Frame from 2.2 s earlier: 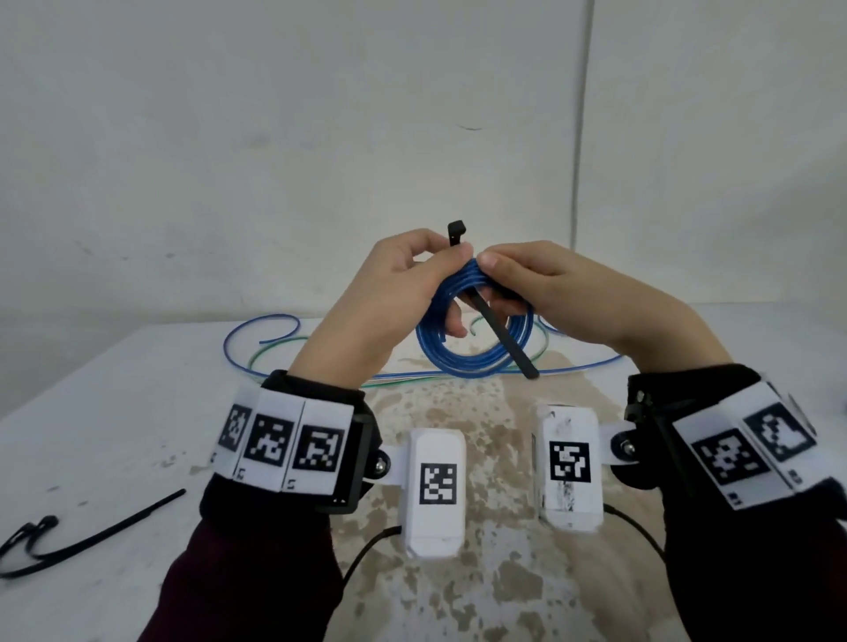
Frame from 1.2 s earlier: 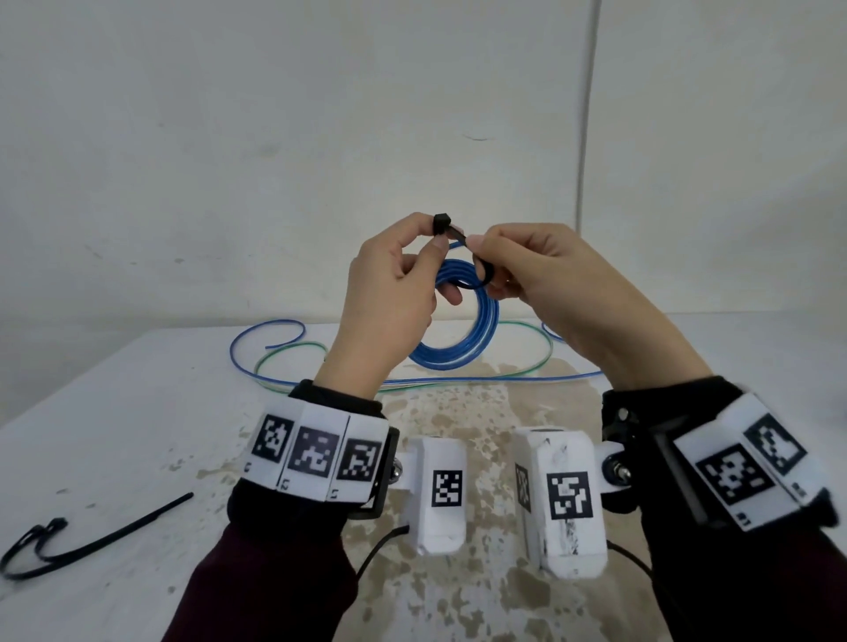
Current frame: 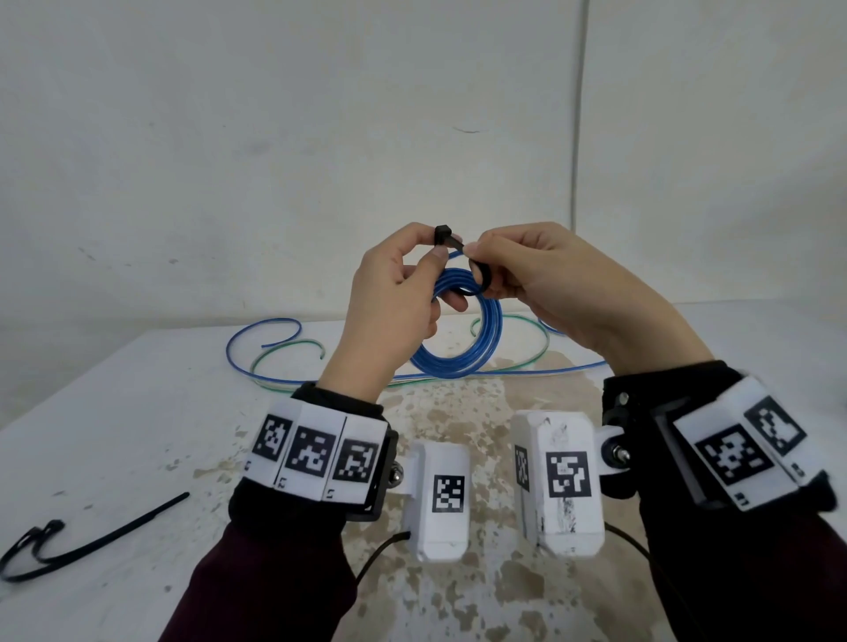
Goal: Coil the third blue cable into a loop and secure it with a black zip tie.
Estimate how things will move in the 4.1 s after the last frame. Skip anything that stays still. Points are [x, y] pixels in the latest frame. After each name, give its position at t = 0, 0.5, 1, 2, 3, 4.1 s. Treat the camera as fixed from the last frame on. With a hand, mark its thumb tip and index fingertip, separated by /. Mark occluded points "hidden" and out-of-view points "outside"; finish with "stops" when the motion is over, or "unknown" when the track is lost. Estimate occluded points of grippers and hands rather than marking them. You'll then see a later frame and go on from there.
coiled blue cable: [457, 324] [448, 319] [447, 353] [441, 291] [448, 346] [529, 292]
black zip tie: [474, 262] [469, 258] [480, 284] [431, 231] [485, 254] [573, 184]
left hand: [439, 246]/[457, 243] [434, 237]/[454, 237] [466, 271]/[493, 283] [411, 224]/[442, 236] [469, 270]/[491, 295] [486, 289]/[505, 284]
right hand: [464, 249]/[477, 281] [459, 237]/[472, 277] [472, 234]/[489, 251] [483, 277]/[454, 271] [466, 260]/[466, 286] [551, 181]/[545, 215]

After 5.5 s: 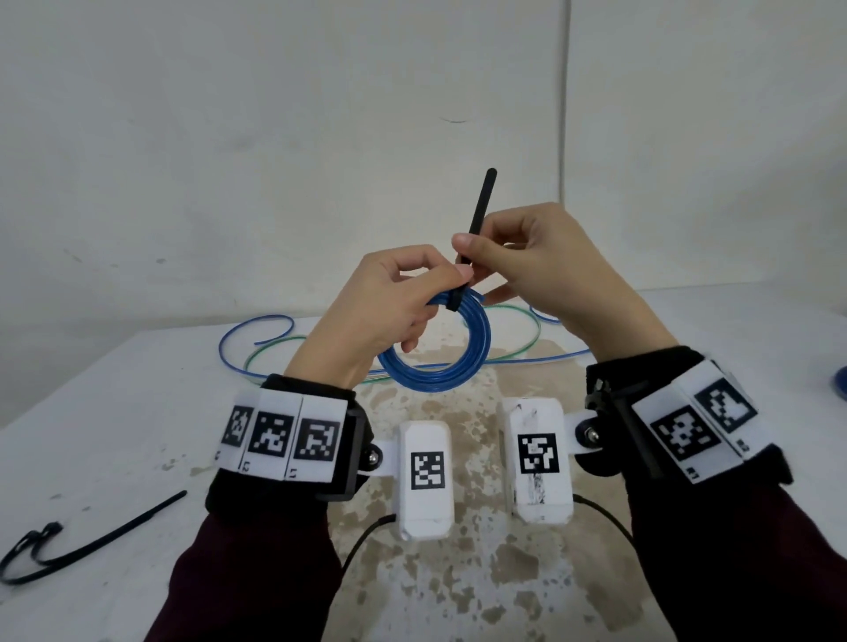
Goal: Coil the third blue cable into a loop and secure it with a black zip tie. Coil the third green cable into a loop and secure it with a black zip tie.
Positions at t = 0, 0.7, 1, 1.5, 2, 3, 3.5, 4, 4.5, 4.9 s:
coiled blue cable: [435, 340] [569, 335] [840, 352] outside outside outside outside outside hidden hidden
black zip tie: [472, 238] [584, 254] outside outside outside outside hidden hidden hidden hidden
green cable: [384, 377] [384, 377] [384, 377] [384, 377] [384, 377] [384, 377] [462, 307] [538, 292] [582, 363] [554, 297]
left hand: [467, 270]/[453, 297] [541, 260]/[555, 286] [673, 308]/[702, 323] [682, 377]/[699, 378] [675, 379]/[694, 381] [591, 327]/[601, 349] [515, 313]/[516, 333] [451, 217]/[482, 230] [520, 250]/[519, 260] [484, 201]/[487, 209]
right hand: [455, 236]/[468, 268] [587, 304]/[557, 321] [778, 329]/[776, 339] outside outside [608, 331]/[616, 340] [527, 319]/[526, 323] [563, 221]/[549, 207] [572, 180]/[562, 215] [532, 192]/[502, 215]

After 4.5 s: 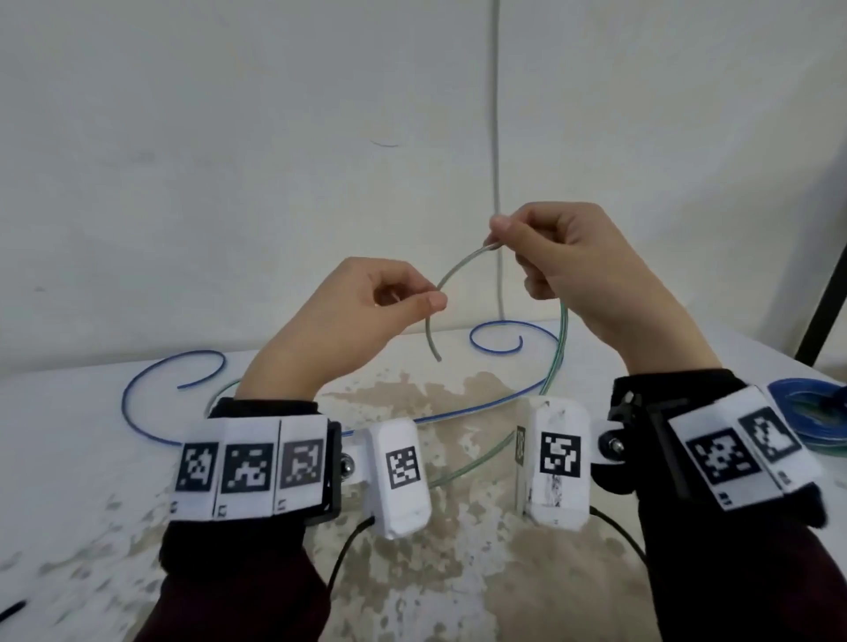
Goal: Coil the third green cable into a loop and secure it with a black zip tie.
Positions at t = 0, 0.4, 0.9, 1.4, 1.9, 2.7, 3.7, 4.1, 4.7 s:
green cable: [496, 450] [458, 363] [343, 304] [355, 289] [370, 310] [353, 321] [361, 310] [356, 307] [342, 284]
left hand: [442, 291]/[442, 302] [399, 238]/[401, 247] [425, 234]/[417, 282] [397, 220]/[409, 280] [406, 235]/[414, 295] [395, 234]/[404, 301] [386, 239]/[394, 276] [392, 233]/[394, 272] [365, 214]/[375, 253]
right hand: [495, 216]/[486, 253] [453, 228]/[421, 253] [417, 229]/[434, 281] [419, 233]/[433, 274] [425, 233]/[436, 280] [423, 245]/[422, 291] [423, 233]/[425, 279] [430, 227]/[426, 278] [398, 305]/[389, 267]

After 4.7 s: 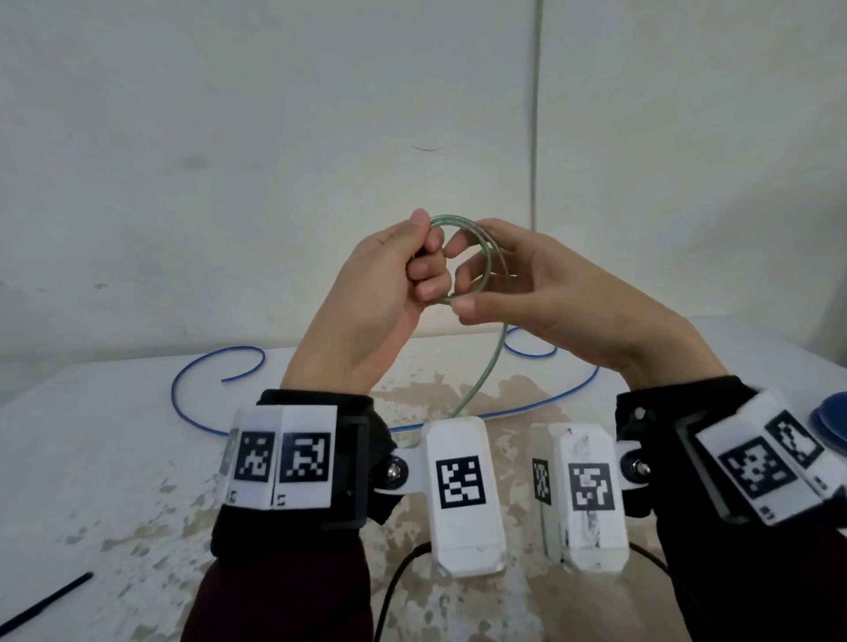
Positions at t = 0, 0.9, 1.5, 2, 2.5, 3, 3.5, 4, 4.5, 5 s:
green cable: [461, 265] [445, 249] [450, 280] [462, 281] [455, 272] [466, 289] [459, 277] [467, 273] [465, 284] [475, 293]
left hand: [420, 213]/[431, 250] [403, 217]/[417, 237] [422, 223]/[429, 264] [440, 220]/[440, 271] [436, 211]/[424, 270] [444, 223]/[439, 276] [436, 206]/[433, 265] [444, 217]/[445, 265] [442, 220]/[440, 270] [463, 239]/[446, 284]
right hand: [451, 301]/[442, 265] [480, 222]/[478, 259] [470, 236]/[455, 284] [470, 226]/[462, 278] [472, 230]/[457, 274] [472, 230]/[468, 273] [474, 223]/[461, 269] [490, 216]/[469, 262] [481, 228]/[467, 268] [477, 233]/[482, 279]

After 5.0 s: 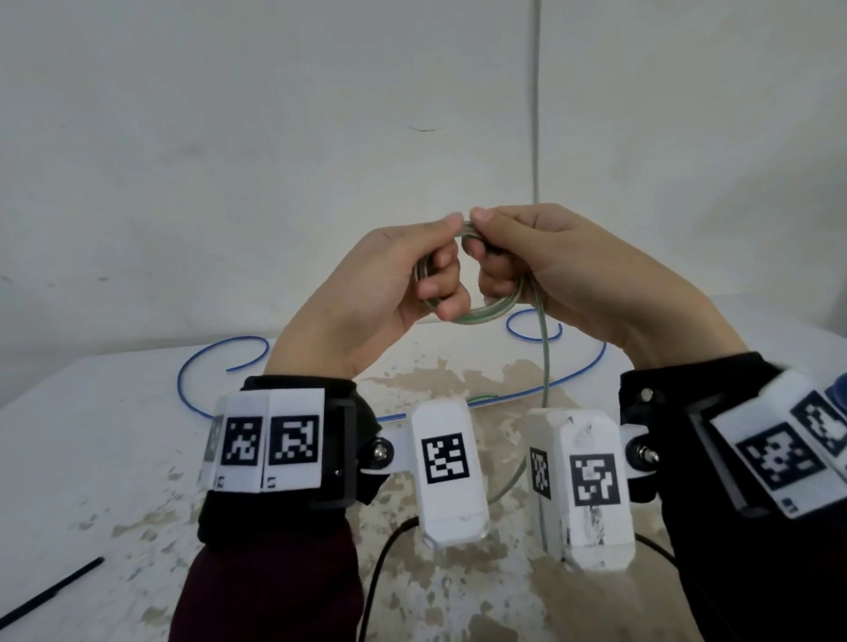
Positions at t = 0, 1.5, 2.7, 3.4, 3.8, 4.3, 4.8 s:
green cable: [470, 273] [442, 240] [457, 276] [444, 249] [454, 247] [454, 249] [440, 241]
left hand: [457, 218]/[440, 264] [420, 182]/[418, 238] [443, 211]/[448, 272] [424, 183]/[429, 246] [427, 175]/[425, 237] [423, 193]/[424, 249] [403, 191]/[418, 230]
right hand: [472, 211]/[477, 259] [467, 191]/[451, 242] [461, 210]/[460, 260] [471, 197]/[459, 244] [479, 193]/[470, 240] [483, 192]/[480, 239] [482, 205]/[449, 240]

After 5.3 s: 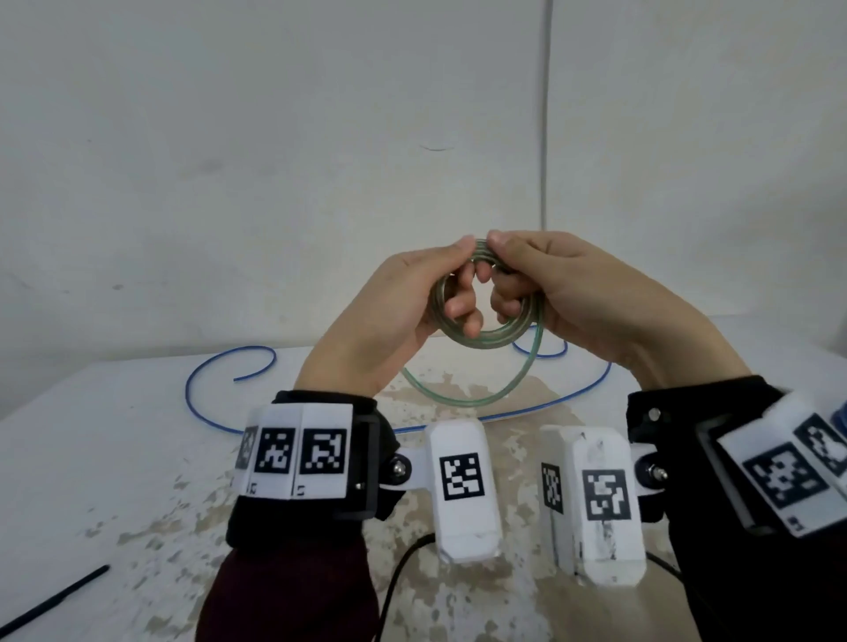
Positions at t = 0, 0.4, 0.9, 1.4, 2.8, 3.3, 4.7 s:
green cable: [483, 294] [476, 273] [445, 237] [482, 312] [474, 332] [429, 255] [447, 286]
left hand: [466, 240]/[468, 286] [450, 214]/[460, 265] [397, 188]/[414, 233] [466, 255]/[477, 301] [467, 278]/[462, 318] [390, 202]/[406, 242] [438, 221]/[446, 271]
right hand: [488, 232]/[481, 276] [497, 229]/[459, 254] [491, 225]/[450, 240] [480, 245]/[484, 260] [475, 274]/[459, 312] [466, 236]/[431, 261] [469, 220]/[461, 273]

